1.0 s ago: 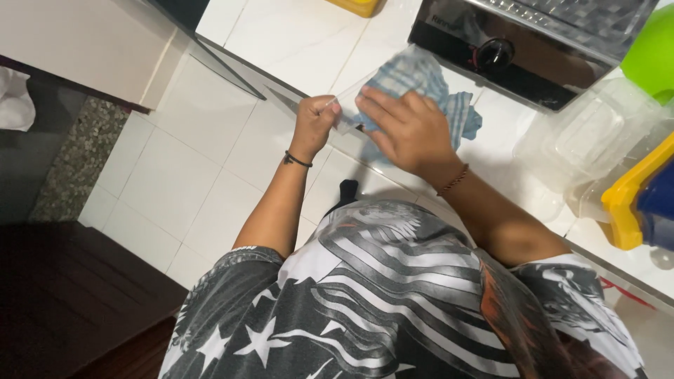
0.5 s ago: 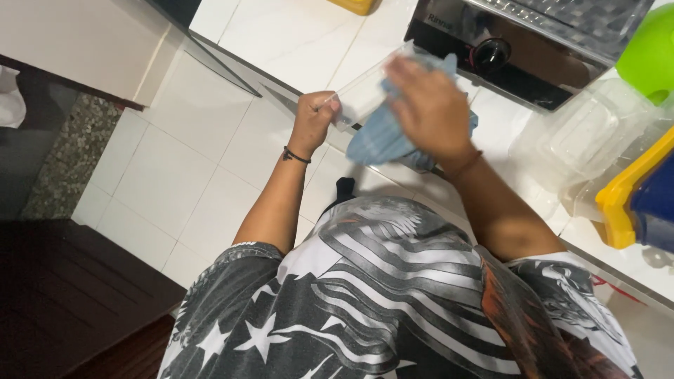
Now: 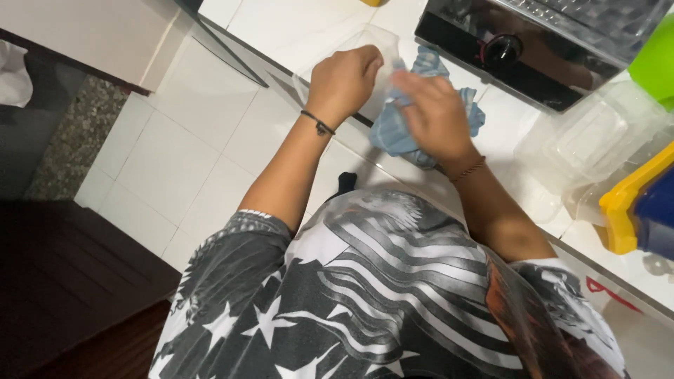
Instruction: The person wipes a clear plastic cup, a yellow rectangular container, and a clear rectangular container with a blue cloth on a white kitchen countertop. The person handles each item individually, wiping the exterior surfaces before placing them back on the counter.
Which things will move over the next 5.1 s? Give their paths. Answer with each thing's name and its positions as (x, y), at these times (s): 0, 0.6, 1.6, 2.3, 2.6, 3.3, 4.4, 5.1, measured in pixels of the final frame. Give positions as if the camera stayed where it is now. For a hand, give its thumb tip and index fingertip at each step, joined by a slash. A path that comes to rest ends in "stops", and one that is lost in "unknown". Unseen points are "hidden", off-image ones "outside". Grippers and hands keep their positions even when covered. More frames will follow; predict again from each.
clear rectangular plastic container: (358, 76) (401, 76) (381, 63) (378, 68) (382, 76) (383, 84) (391, 66) (370, 66)
blue plaid cloth: (423, 109) (433, 101) (422, 89) (450, 75) (442, 66) (440, 101) (433, 87) (447, 81)
left hand: (376, 66)/(378, 67) (380, 71)/(365, 94) (335, 57)/(345, 86) (332, 61)/(341, 88) (345, 77)/(345, 100) (324, 91)/(337, 103) (360, 67)/(348, 84) (315, 66)/(331, 83)
right hand: (401, 103)/(394, 78) (433, 77)/(427, 52) (373, 127)/(363, 96) (400, 87)/(406, 47) (408, 67)/(403, 43) (459, 52)/(437, 45) (439, 65)/(438, 47) (389, 97)/(401, 53)

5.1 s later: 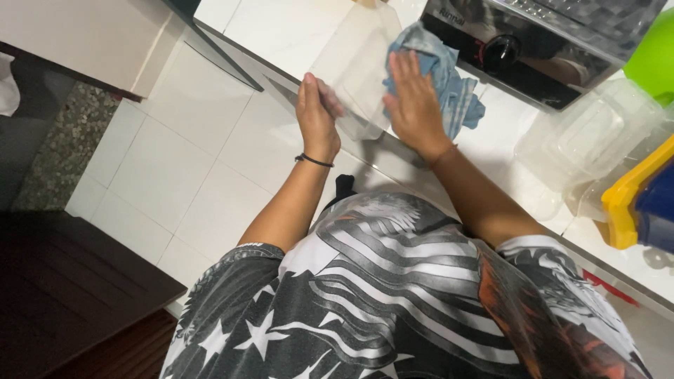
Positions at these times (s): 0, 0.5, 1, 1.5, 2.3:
clear rectangular plastic container: (360, 72) (327, 59) (293, 2) (320, 66) (320, 66)
blue plaid cloth: (437, 82) (440, 94) (466, 101) (502, 101) (478, 122)
left hand: (305, 75)/(322, 91) (271, 70)/(286, 82) (333, 57)/(316, 60) (318, 132)/(309, 133) (341, 124)/(337, 115)
right hand: (381, 101)/(389, 57) (379, 130)/(386, 86) (408, 136)/(412, 106) (431, 131)/(442, 103) (599, 211)/(614, 208)

